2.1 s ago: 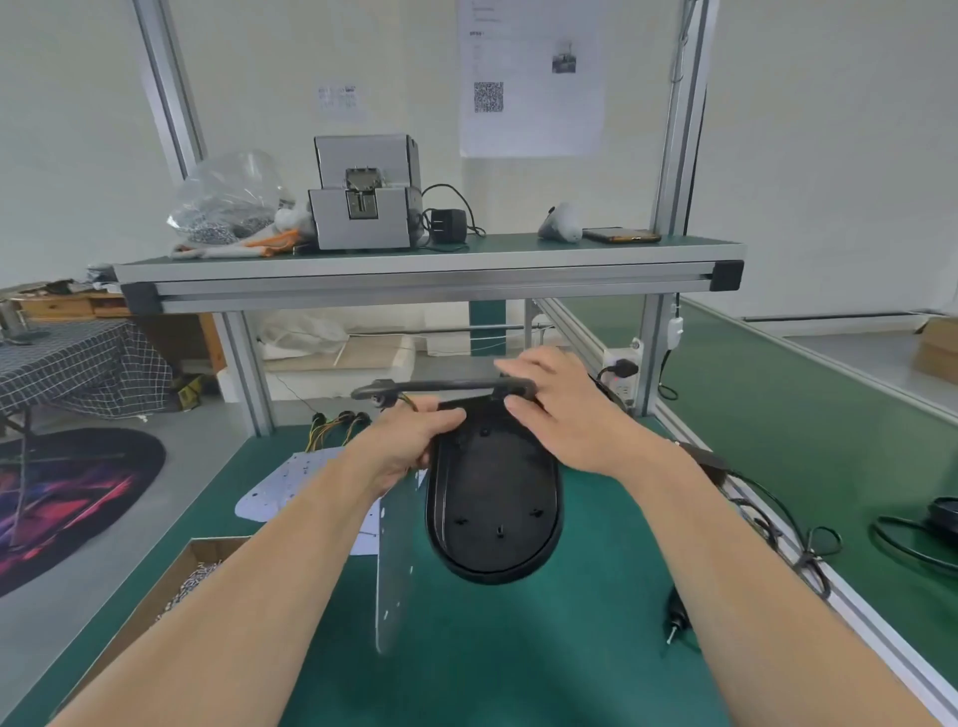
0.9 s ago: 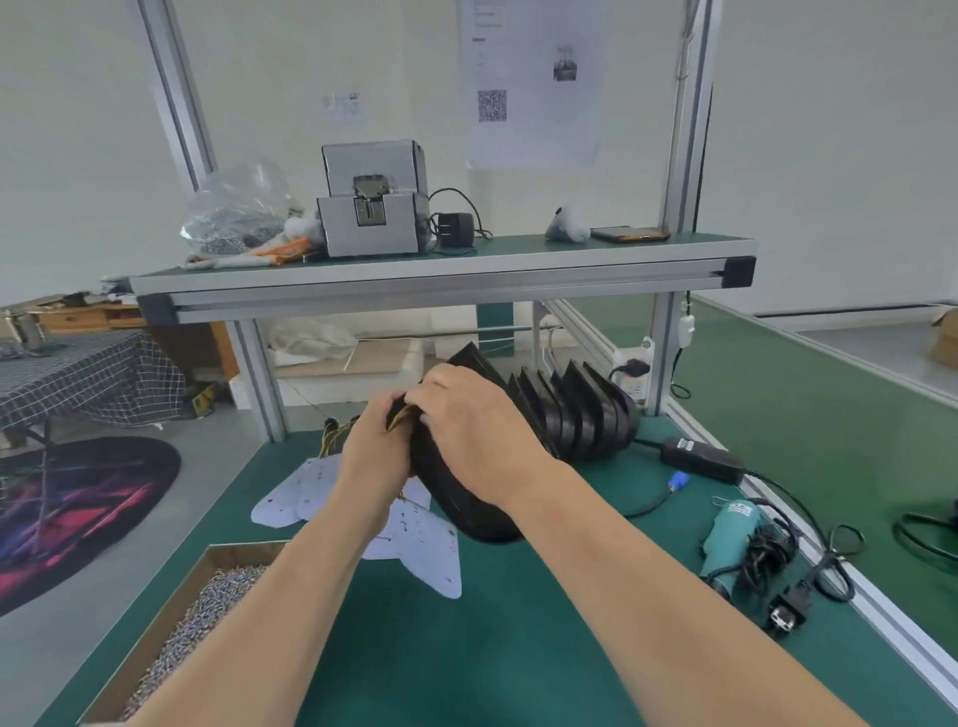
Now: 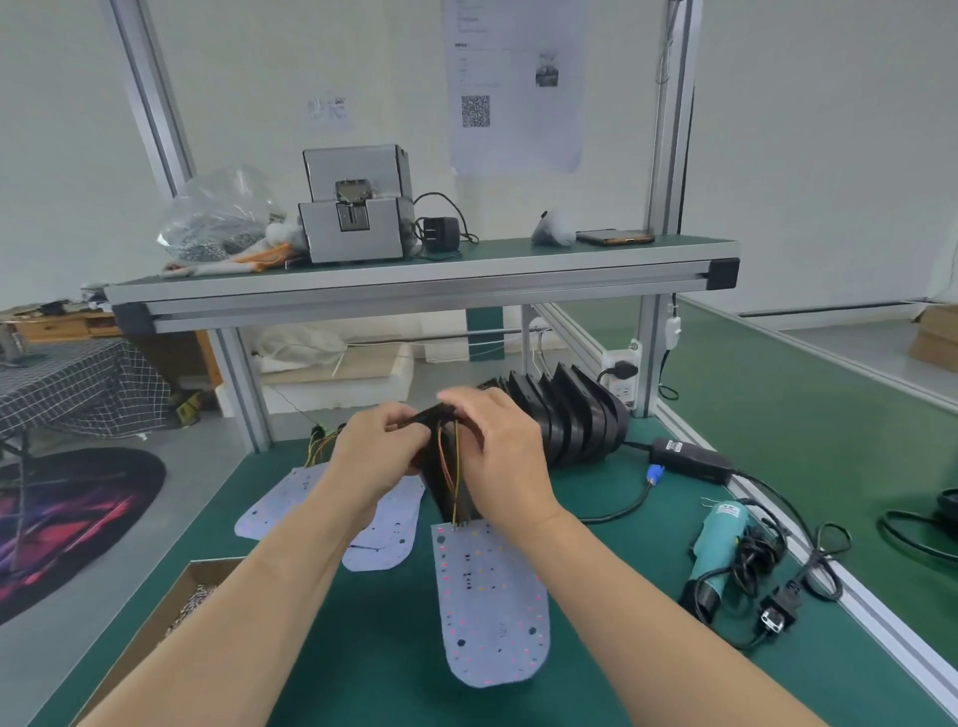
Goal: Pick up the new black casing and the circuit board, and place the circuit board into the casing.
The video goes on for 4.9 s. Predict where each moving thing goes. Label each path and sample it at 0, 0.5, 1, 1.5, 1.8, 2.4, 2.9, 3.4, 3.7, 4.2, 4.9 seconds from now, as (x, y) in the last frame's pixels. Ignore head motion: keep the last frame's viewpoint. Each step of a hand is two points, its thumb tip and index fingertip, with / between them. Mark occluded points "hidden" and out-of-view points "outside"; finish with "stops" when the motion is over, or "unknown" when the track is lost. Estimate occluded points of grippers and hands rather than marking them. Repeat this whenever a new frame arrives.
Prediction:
black plastic casing: (443, 465) (451, 477) (437, 510) (427, 536) (424, 546) (431, 579) (413, 584) (438, 586) (446, 586) (447, 605) (425, 592)
white LED circuit board with cable: (489, 603) (487, 600) (482, 606) (489, 618) (486, 623) (494, 623) (472, 607) (436, 591) (443, 585) (447, 603) (427, 592)
left hand: (424, 436)/(436, 434) (431, 419)/(447, 419) (424, 444)/(443, 447) (426, 469)/(429, 467) (424, 481)/(427, 479) (422, 501)/(422, 491) (401, 508)/(405, 497) (383, 458)/(421, 493) (444, 500)/(431, 493) (417, 497)/(433, 498) (404, 490)/(410, 487)
right hand: (467, 427)/(444, 404) (485, 417)/(475, 419) (467, 436)/(470, 432) (458, 468)/(439, 453) (458, 479)/(443, 467) (448, 500)/(437, 478) (477, 553)/(493, 525) (473, 524)/(478, 517) (478, 512)/(483, 491) (465, 553)/(468, 564) (478, 538)/(448, 488)

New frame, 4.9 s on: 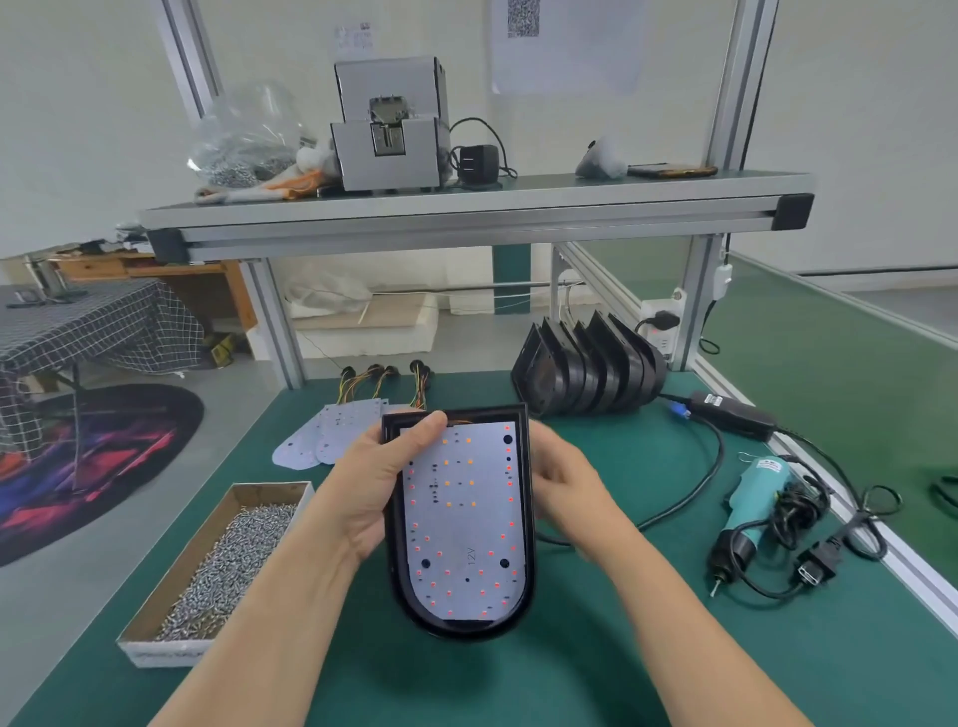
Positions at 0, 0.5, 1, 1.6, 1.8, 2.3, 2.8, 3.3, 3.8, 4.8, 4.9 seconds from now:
black plastic casing: (461, 522) (484, 518) (484, 523) (487, 535) (491, 522) (483, 518) (476, 518) (434, 543) (416, 550) (419, 534) (417, 526)
white LED circuit board with cable: (463, 522) (482, 517) (481, 521) (490, 537) (493, 522) (480, 515) (481, 515) hidden hidden hidden hidden
left hand: (443, 423)/(446, 422) (465, 440)/(471, 431) (491, 459)/(474, 431) (458, 412)/(482, 433) (486, 442)/(471, 421) (493, 434)/(468, 418) (477, 466)/(458, 438) (391, 497)/(394, 472) (440, 480)/(459, 397) (432, 463)/(439, 472) (423, 465)/(436, 469)
right hand: (512, 476)/(485, 424) (520, 438)/(513, 428) (515, 435)/(520, 430) (509, 481)/(496, 483) (502, 452)/(517, 471) (531, 417)/(528, 419) (517, 497)/(486, 444) (494, 462)/(491, 470) (451, 455)/(469, 475) (444, 471)/(444, 452) (442, 470)/(453, 454)

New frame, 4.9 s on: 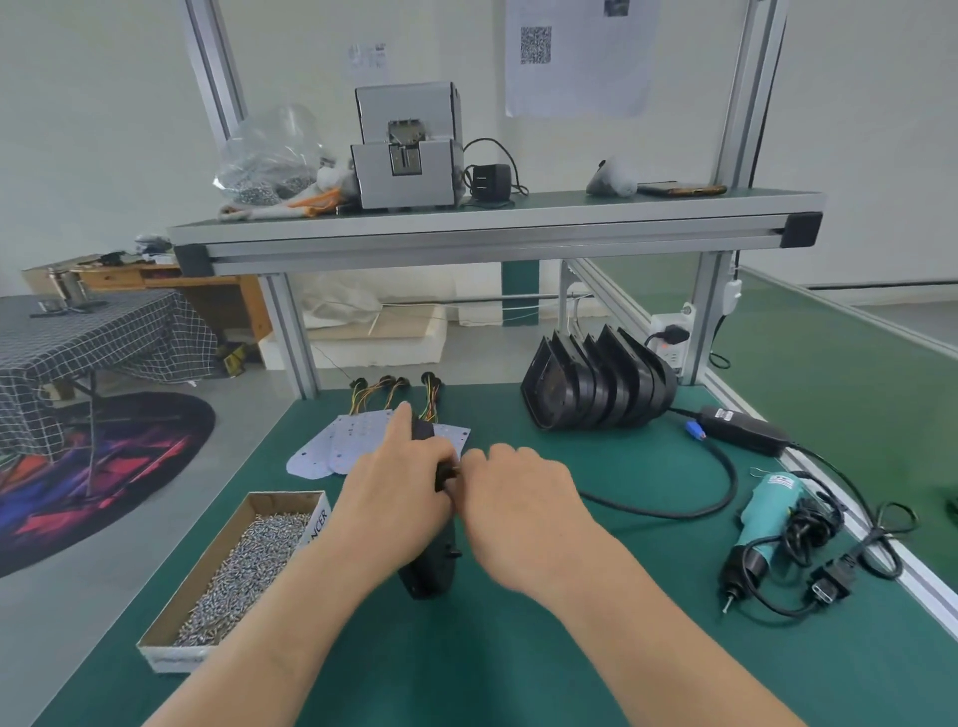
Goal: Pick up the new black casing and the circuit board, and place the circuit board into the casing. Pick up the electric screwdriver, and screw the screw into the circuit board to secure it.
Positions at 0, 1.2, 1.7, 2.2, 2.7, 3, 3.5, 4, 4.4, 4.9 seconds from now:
black plastic casing: (431, 537) hidden hidden (459, 518) (523, 554) (521, 576) (507, 580) stops
white LED circuit board with cable: hidden hidden hidden hidden (522, 556) (518, 580) (504, 585) stops
right hand: (456, 481)/(467, 465) (500, 435)/(497, 463) (497, 455)/(485, 423) (504, 455)/(496, 426) (532, 470)/(509, 473) (534, 509)/(525, 501) (518, 517)/(525, 523) (532, 515)/(545, 527) stops

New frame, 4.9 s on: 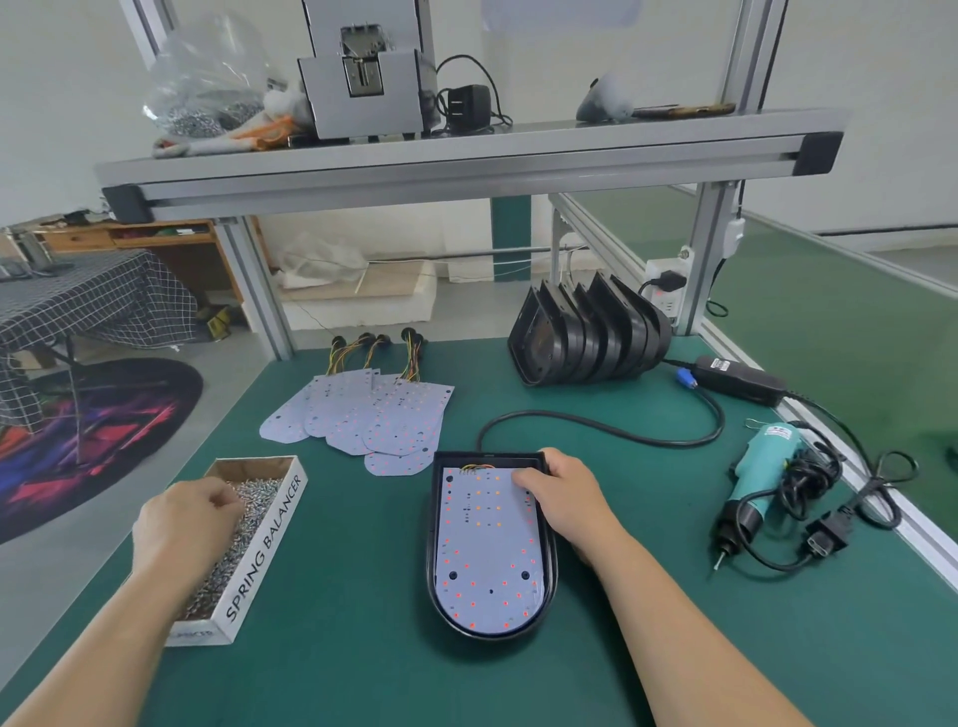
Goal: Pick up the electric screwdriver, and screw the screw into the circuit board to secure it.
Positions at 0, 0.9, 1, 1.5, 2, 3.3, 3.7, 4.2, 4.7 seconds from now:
teal electric screwdriver: (757, 486) (757, 486) (767, 465) (702, 465) (614, 419) (615, 373) (629, 392) (657, 382) (651, 359)
small bunch of silver screws: (239, 501) (484, 523) (481, 524) (473, 521) hidden (504, 496) (507, 495) hidden hidden
left hand: (227, 510)/(240, 517) (511, 501)/(513, 500) (508, 503)/(514, 497) (503, 504)/(509, 493) (509, 503)/(517, 507) (503, 500)/(509, 501) (501, 502)/(505, 495) (507, 494)/(501, 469) (527, 498)/(512, 484)
right hand: (520, 475)/(532, 485) (646, 434)/(658, 431) (704, 462)/(727, 459) (679, 477)/(686, 468) (602, 374)/(581, 370) (575, 358)/(586, 367) (598, 375)/(608, 394) (632, 359)/(644, 378) (610, 347)/(619, 356)

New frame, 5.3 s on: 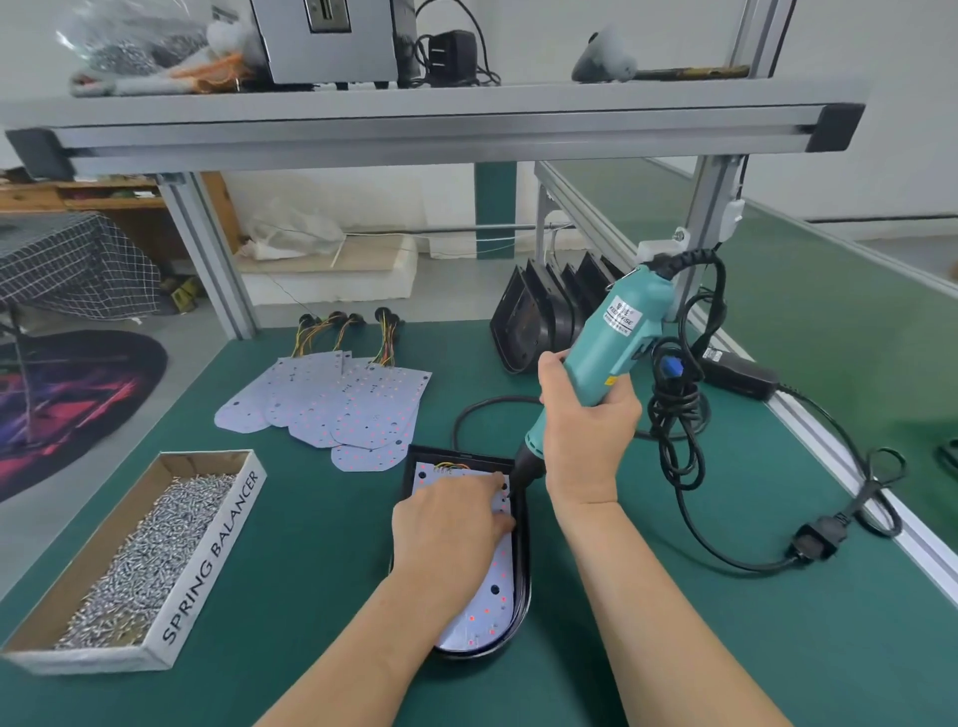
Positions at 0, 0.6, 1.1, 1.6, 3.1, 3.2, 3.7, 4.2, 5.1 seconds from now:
teal electric screwdriver: (596, 364) (581, 362) (564, 360) (622, 374) (679, 446) (678, 444) (693, 446) (701, 442) (631, 412)
left hand: (506, 496)/(503, 468) (503, 498)/(502, 472) (499, 500)/(495, 489) (439, 509)/(456, 474) (451, 547)/(458, 544) (452, 550)/(459, 544) (463, 533)/(458, 549) (474, 534)/(471, 543) (373, 500)/(336, 554)
right hand: (548, 354)/(560, 369) (534, 357)/(543, 371) (517, 360)/(535, 386) (571, 346)/(581, 364) (613, 393)/(620, 435) (615, 393)/(620, 435) (613, 391)/(610, 439) (618, 393)/(632, 433) (560, 380)/(575, 409)

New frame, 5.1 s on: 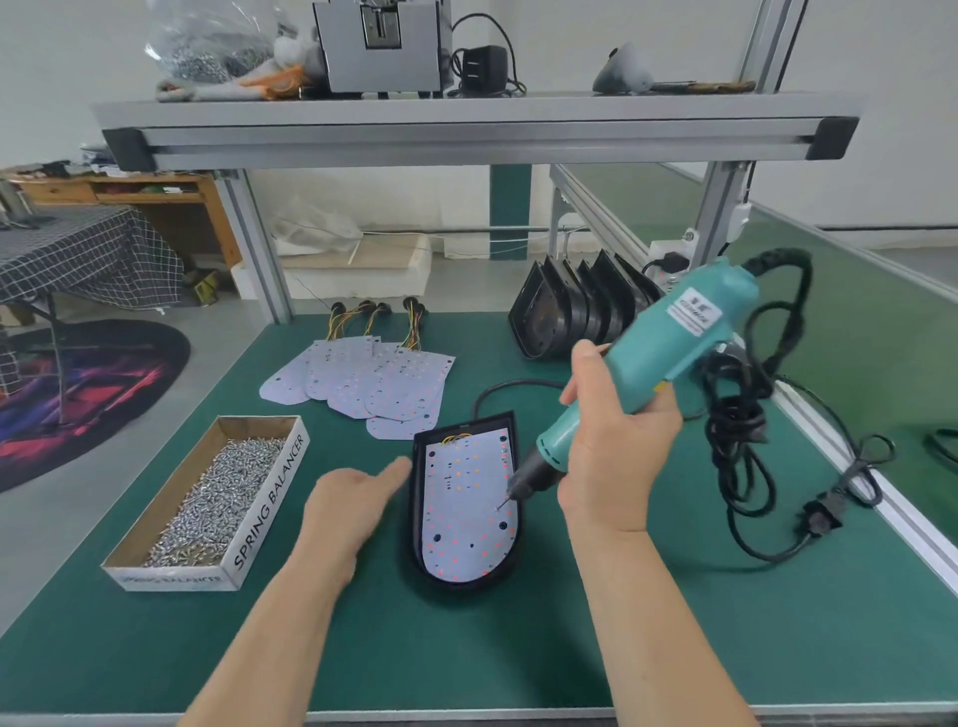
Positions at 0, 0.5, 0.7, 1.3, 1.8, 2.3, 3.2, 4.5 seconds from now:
black plastic casing: (465, 502) (488, 502) (487, 501) (485, 501) (492, 503) (482, 509) stops
white LED circuit board with cable: (467, 505) (486, 505) stops
teal electric screwdriver: (641, 372) (573, 395) (569, 398) (560, 400) (578, 407) (616, 359) (628, 340) (635, 346)
left hand: (409, 459)/(378, 502) (484, 491)/(464, 488) (486, 494)/(465, 488) (487, 491)/(467, 485) (495, 492)/(464, 490) (382, 488)/(401, 471) (453, 468)/(468, 456) (468, 461)/(459, 459)
right hand: (582, 346)/(593, 369) (521, 382)/(532, 402) (514, 387)/(526, 404) (505, 393)/(523, 422) (522, 394)/(531, 412) (590, 332)/(596, 342) (592, 308)/(597, 330) (601, 312)/(608, 330)

